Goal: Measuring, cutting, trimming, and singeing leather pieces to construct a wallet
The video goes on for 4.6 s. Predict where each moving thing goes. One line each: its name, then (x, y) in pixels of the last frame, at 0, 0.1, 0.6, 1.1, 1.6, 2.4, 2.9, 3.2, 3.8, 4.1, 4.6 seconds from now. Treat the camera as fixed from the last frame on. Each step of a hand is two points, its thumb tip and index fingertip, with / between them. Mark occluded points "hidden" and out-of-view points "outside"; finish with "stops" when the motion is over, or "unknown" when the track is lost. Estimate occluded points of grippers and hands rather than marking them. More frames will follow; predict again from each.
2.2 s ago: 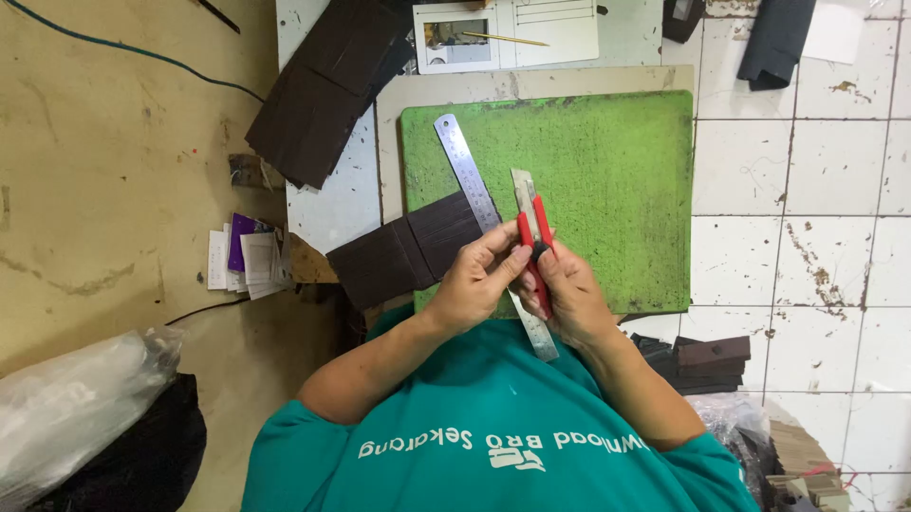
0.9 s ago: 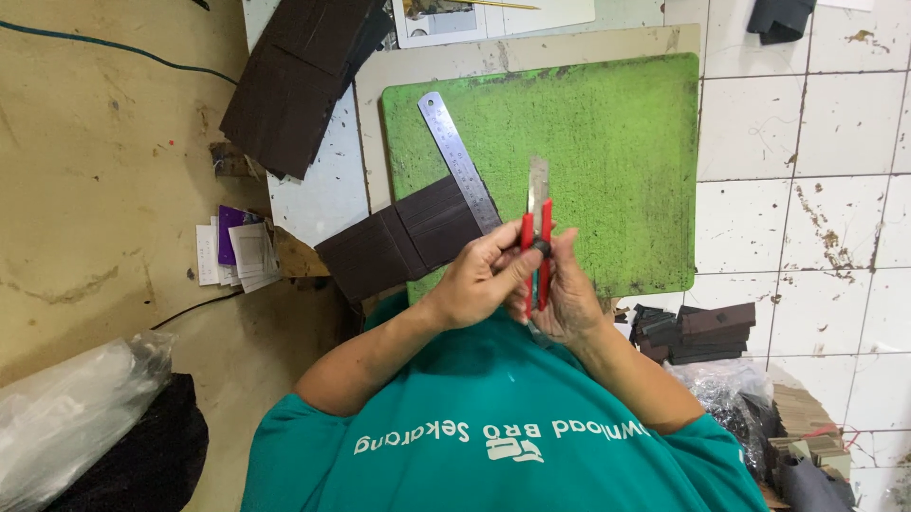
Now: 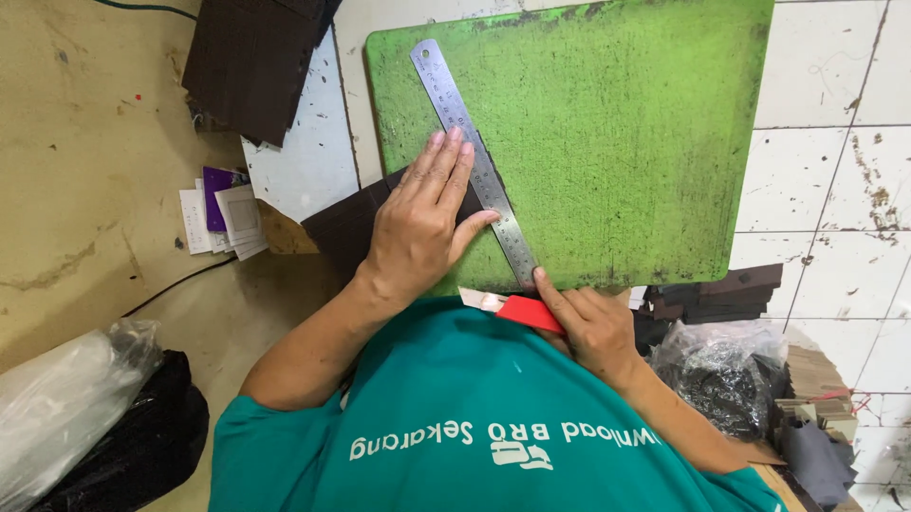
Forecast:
red utility knife: (530, 311) (528, 310) (528, 311) (594, 256) (513, 181) (556, 272) (506, 175) (542, 262) (507, 171) (516, 210) (559, 269)
steel ruler: (487, 185) (486, 184) (487, 182) (488, 187) (480, 188) (485, 190) (479, 207) (475, 193) (473, 216) (470, 204) (485, 203)
left hand: (500, 214)/(474, 149) (501, 213)/(473, 150) (500, 214)/(474, 148) (507, 218)/(477, 155) (501, 221)/(475, 157) (510, 221)/(480, 151) (499, 225)/(475, 161) (501, 225)/(474, 161) (499, 227)/(472, 164) (498, 228)/(472, 163) (469, 229)/(429, 155)
right hand: (541, 314)/(538, 276) (542, 313)/(539, 276) (543, 316)/(537, 278) (585, 282)/(596, 224) (519, 225)/(514, 161) (584, 333)/(568, 272) (517, 227)/(503, 159) (558, 313)/(540, 266) (511, 229)/(504, 158) (528, 280)/(516, 215) (549, 300)/(558, 260)

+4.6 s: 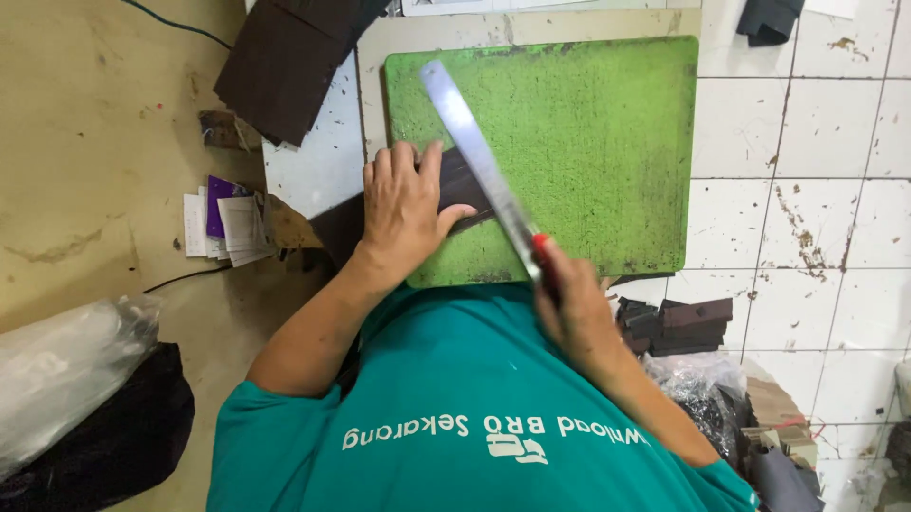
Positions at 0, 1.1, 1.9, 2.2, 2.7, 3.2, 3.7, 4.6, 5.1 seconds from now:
red utility knife: (544, 256) (546, 158) stops
steel ruler: (488, 175) (560, 146) stops
dark brown leather wallet panel with card slots: (399, 213) (433, 209) (433, 209) (433, 209) (423, 210) (453, 177) (458, 174) (460, 182) (459, 187)
scissors with brown handles: hidden hidden outside (469, 20) (603, 201) (598, 226) (561, 248) stops
left hand: (466, 217)/(435, 147) outside outside outside (465, 206)/(448, 147) (472, 161)/(474, 122) (475, 151)/(493, 100) (474, 168)/(497, 94) (473, 169)/(494, 100)
right hand: (536, 284)/(545, 240) outside outside (483, 86)/(487, 15) (592, 223)/(576, 197) (625, 243)/(565, 231) (570, 283)/(532, 247) (551, 284)/(534, 243) (558, 286)/(530, 244)

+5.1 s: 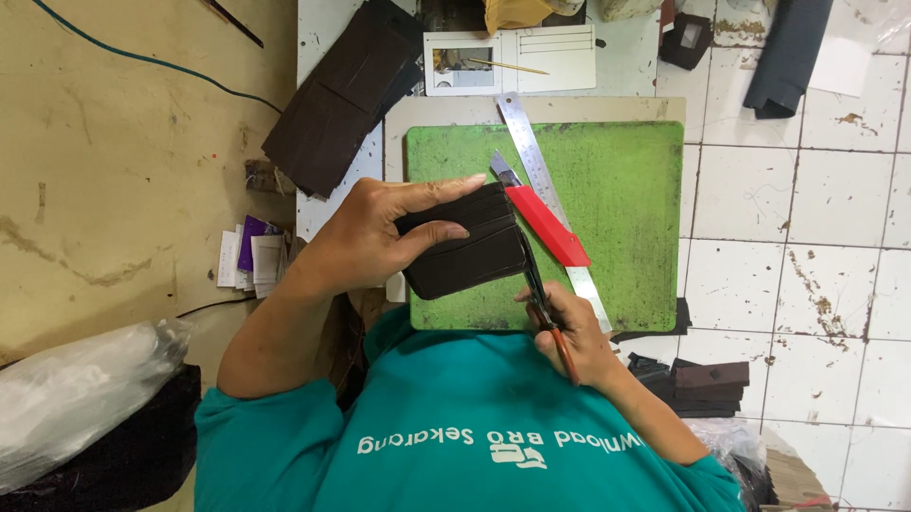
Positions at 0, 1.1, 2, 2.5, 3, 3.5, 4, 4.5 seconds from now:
dark brown leather wallet panel with card slots: (453, 246) (458, 253) (468, 269) stops
scissors with brown handles: (542, 303) (538, 298) (544, 303) (545, 302) (546, 300) (547, 302) (547, 303) (635, 223)
left hand: (462, 234)/(480, 181) (461, 246)/(480, 194) (478, 258)/(498, 210) (483, 261)/(505, 210) (487, 258)/(508, 209) (484, 259)/(506, 213) (487, 259)/(510, 208) (480, 254)/(500, 202)
right hand: (540, 338)/(519, 298) (525, 316)/(518, 298) (527, 305)/(521, 295) (527, 304)/(520, 297) (530, 305)/(523, 296) (531, 303)/(525, 298) (530, 306)/(525, 301) (615, 238)/(640, 206)

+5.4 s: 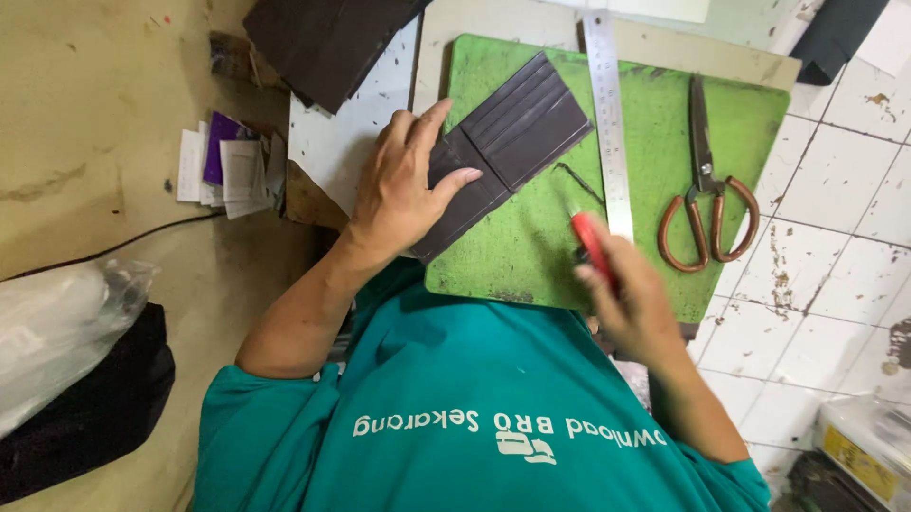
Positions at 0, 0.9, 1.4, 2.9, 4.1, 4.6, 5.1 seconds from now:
red utility knife: (594, 249) (524, 222) (522, 218) (535, 218) (665, 272) (699, 232) (696, 237)
dark brown leather wallet panel with card slots: (484, 159) (477, 160) (480, 160) (482, 159) (507, 182) (516, 200) (507, 203)
left hand: (477, 175)/(443, 99) (481, 199)/(479, 121) (481, 197)/(482, 123) (483, 199)/(483, 122) (497, 203)/(496, 168) (517, 228)/(517, 172) (511, 231)/(504, 172)
right hand: (578, 272)/(588, 216) (543, 275)/(540, 232) (547, 278)/(534, 229) (550, 275)/(544, 233) (572, 228)/(613, 224) (565, 227)/(615, 209) (553, 238)/(608, 207)

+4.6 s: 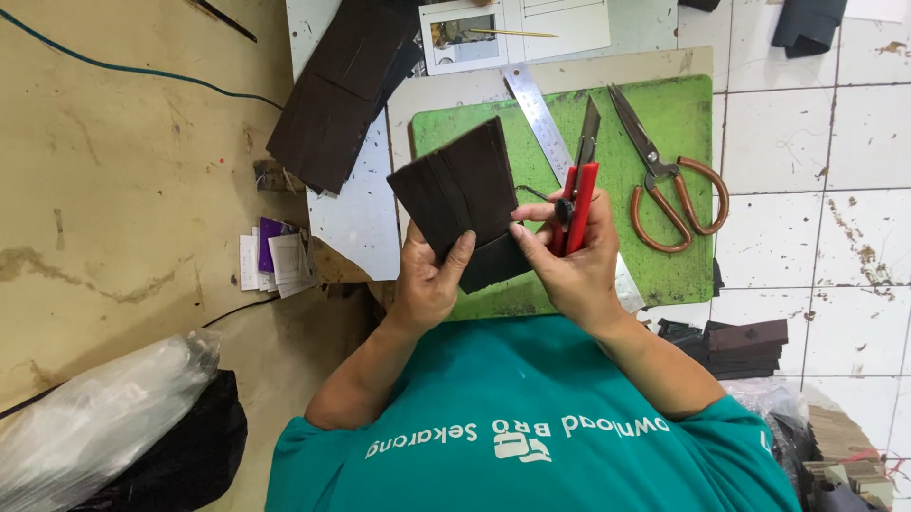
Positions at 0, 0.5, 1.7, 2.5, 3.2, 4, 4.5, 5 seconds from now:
red utility knife: (576, 192) (568, 194) (501, 157) (493, 161) (498, 170) (495, 160) (632, 221) (654, 283)
steel ruler: (564, 171) (564, 171) (564, 171) (564, 171) (564, 171) (564, 171) (564, 171) (580, 184)
left hand: (475, 235)/(460, 192) (468, 238)/(449, 194) (473, 240)/(467, 207) (485, 244)/(476, 208) (488, 243)/(477, 206) (484, 231)/(480, 206) (487, 230)/(478, 196) (486, 226)/(486, 198)
right hand: (514, 226)/(551, 201) (503, 235)/(541, 201) (481, 208)/(495, 167) (485, 213)/(493, 172) (485, 219)/(500, 181) (488, 215)/(498, 175) (595, 233)/(628, 224) (620, 300)/(655, 286)

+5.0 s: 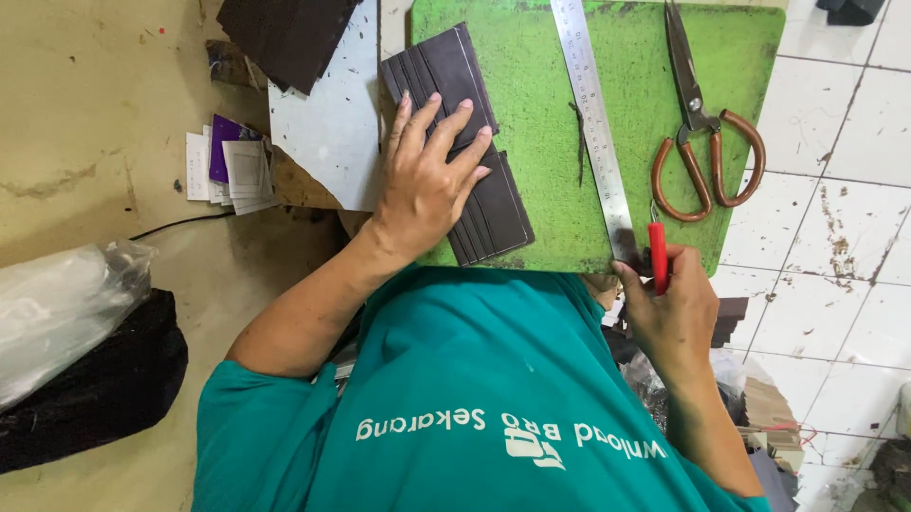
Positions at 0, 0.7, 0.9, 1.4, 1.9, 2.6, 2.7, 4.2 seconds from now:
red utility knife: (658, 256) (653, 256) (590, 286) (598, 232) (510, 259) (501, 264) (499, 264) (614, 243)
steel ruler: (596, 131) (593, 126) (557, 124) (557, 116) (557, 121) (557, 121) (557, 121) (564, 117)
left hand: (484, 165)/(489, 131) (482, 175)/(481, 122) (479, 173)/(480, 121) (478, 170)/(484, 120) (475, 162)/(495, 143) (484, 143)/(481, 147) (481, 131)/(480, 148) (490, 171)/(497, 142)
right hand: (617, 269)/(659, 259) (597, 277)/(639, 215) (561, 282)/(583, 241) (597, 263)/(609, 218) (517, 251)/(524, 248) (516, 249)/(517, 249) (516, 248)/(516, 250) (590, 254)/(630, 247)

